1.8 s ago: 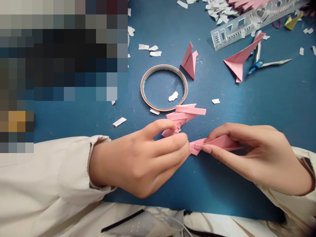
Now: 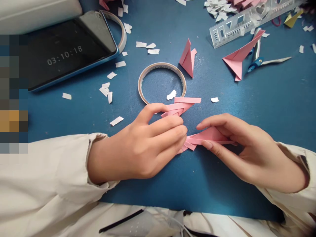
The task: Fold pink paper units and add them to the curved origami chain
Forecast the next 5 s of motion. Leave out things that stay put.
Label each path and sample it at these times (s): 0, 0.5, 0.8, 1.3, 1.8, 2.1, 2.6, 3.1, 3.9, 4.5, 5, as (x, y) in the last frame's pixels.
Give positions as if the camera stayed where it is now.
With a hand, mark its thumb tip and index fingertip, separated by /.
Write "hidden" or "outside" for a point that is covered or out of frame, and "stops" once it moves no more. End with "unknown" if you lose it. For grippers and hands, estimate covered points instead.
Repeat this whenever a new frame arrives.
curved pink origami chain: (175, 112) (175, 111) (176, 111) (175, 112) (174, 112) (174, 113) (174, 113) (183, 118) (210, 198) (185, 166) (179, 174)
folded pink paper unit: (210, 136) (208, 135) (208, 135) (207, 137) (205, 139) (204, 138) (204, 137) (215, 154) (243, 200) (209, 154) (203, 154)
left hand: (182, 144)/(180, 144) (182, 143)/(180, 145) (182, 144)/(181, 146) (182, 144)/(178, 147) (182, 143)/(183, 146) (182, 146)/(184, 148) (184, 151)/(183, 146) (184, 170)/(190, 168) outside/(246, 210) (202, 169)/(206, 172) (200, 158)/(196, 177)
right hand: (208, 144)/(200, 132) (208, 140)/(199, 120) (206, 139)/(200, 125) (206, 141)/(196, 127) (207, 142)/(196, 128) (207, 142)/(196, 129) (204, 138)/(199, 128) (220, 159)/(202, 140) (235, 230)/(220, 198) (204, 160)/(216, 182) (201, 157)/(199, 151)

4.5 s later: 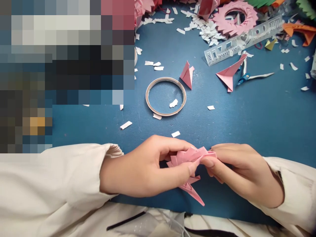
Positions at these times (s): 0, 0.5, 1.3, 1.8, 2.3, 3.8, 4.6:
curved pink origami chain: (186, 165) (181, 172) (178, 170) (178, 170) (179, 171) (181, 167) (178, 163)
folded pink paper unit: (206, 154) (202, 154) (199, 151) (197, 149) (197, 146) (205, 147) (204, 143)
left hand: (201, 166)/(205, 170) (199, 157)/(196, 175) (197, 151)/(197, 169) (199, 151)/(198, 165) (199, 151)/(195, 170) (196, 149)/(198, 159) (192, 143)/(193, 163)
right hand: (203, 159)/(214, 179) (200, 157)/(197, 151) (203, 149)/(208, 158) (200, 152)/(207, 158) (202, 151)/(209, 157) (199, 152)/(203, 162) (198, 149)/(199, 159)

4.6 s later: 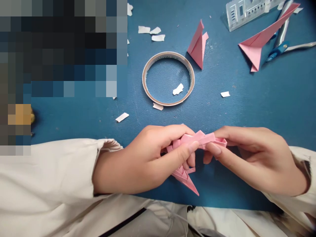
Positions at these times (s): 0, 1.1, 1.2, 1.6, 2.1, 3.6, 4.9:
curved pink origami chain: (183, 161) (184, 165) (184, 164) (184, 165) (183, 165) (185, 166) (210, 175)
folded pink paper unit: (215, 141) (218, 145) (218, 144) (219, 145) (214, 144) (216, 145) (242, 173)
left hand: (201, 142)/(201, 163) (205, 144)/(208, 158) (205, 142)/(205, 158) (205, 143)/(204, 160) (203, 142)/(204, 158) (207, 141)/(201, 160) (199, 190)/(217, 180)
right hand: (207, 147)/(207, 157) (206, 150)/(209, 162) (206, 150)/(207, 161) (208, 154)/(205, 162) (208, 153)/(204, 162) (205, 153)/(203, 161) (259, 145)/(229, 141)

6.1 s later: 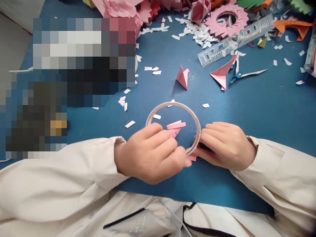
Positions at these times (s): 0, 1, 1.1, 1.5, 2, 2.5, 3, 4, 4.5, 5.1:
curved pink origami chain: (174, 132) (178, 152) (178, 153) (177, 150) (177, 150) (175, 149) (174, 149) (175, 152) (178, 157) (178, 156)
thin roll of double-sided tape: hidden (173, 122) (171, 122) (166, 121) (163, 122) (162, 120) (160, 120) (164, 122) (169, 126) (165, 126)
right hand: (188, 149)/(200, 147) (198, 146)/(190, 138) (197, 148)/(190, 140) (188, 162)/(194, 146) (188, 165)/(196, 148) (189, 155)/(191, 138) (189, 154)/(187, 137) (192, 160)/(192, 146) (196, 158)/(195, 151) (195, 147)/(198, 151)

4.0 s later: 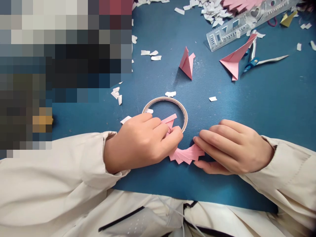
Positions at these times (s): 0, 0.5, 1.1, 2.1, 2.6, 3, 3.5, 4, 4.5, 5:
curved pink origami chain: (178, 153) (181, 158) (180, 157) (179, 156) (176, 156) (175, 156) (176, 159) (173, 135) (172, 139) (185, 160)
thin roll of double-sided tape: (165, 118) (170, 123) (166, 123) (166, 124) (166, 122) (166, 123) (165, 127) (162, 128) (161, 132) (170, 133)
left hand: (176, 136)/(171, 135) (178, 144)/(174, 138) (177, 145)/(172, 139) (181, 145)/(181, 134) (180, 141)/(178, 135) (179, 140)/(177, 133) (182, 147)/(181, 135) (180, 148)/(175, 142) (175, 145)/(169, 143) (182, 155)/(177, 143)
right hand: (195, 161)/(195, 144) (201, 159)/(198, 150) (199, 147)/(202, 150) (204, 139)/(201, 144) (196, 160)/(184, 157) (195, 158)/(183, 153) (194, 159)/(185, 154) (195, 159)/(181, 153) (199, 159)/(184, 153) (215, 141)/(199, 140)

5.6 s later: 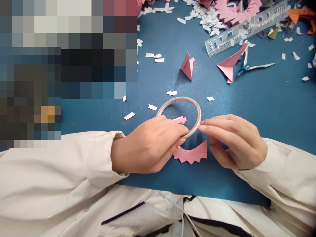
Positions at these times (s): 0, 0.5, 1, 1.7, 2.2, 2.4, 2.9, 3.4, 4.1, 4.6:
curved pink origami chain: (182, 153) (182, 153) (182, 153) (182, 153) (182, 153) (182, 153) (182, 153) (180, 111) (175, 106) (177, 106)
thin roll of double-sided tape: (179, 118) (177, 116) (182, 130) (183, 140) (168, 113) (165, 112) (163, 97) stops
small piece of white tape: hidden hidden hidden (198, 164) (197, 179) (197, 165) (204, 153) (205, 142) (206, 125) (196, 128)
left hand: (179, 142)/(187, 141) (179, 136)/(187, 133) (189, 160)/(183, 153) (188, 164)/(180, 166) (183, 135)/(168, 153) (183, 136)/(151, 148) (185, 153)/(186, 146) (178, 130)/(179, 129) (178, 130)/(186, 129) (191, 129)/(194, 137)
right hand: (211, 137)/(198, 129) (204, 147)/(191, 139) (204, 159)/(199, 159) (198, 164)/(203, 177) (196, 172)/(210, 181) (195, 172)/(200, 173) (209, 154)/(205, 158) (212, 123)/(210, 123) (217, 120)/(204, 123) (214, 131)/(195, 127)

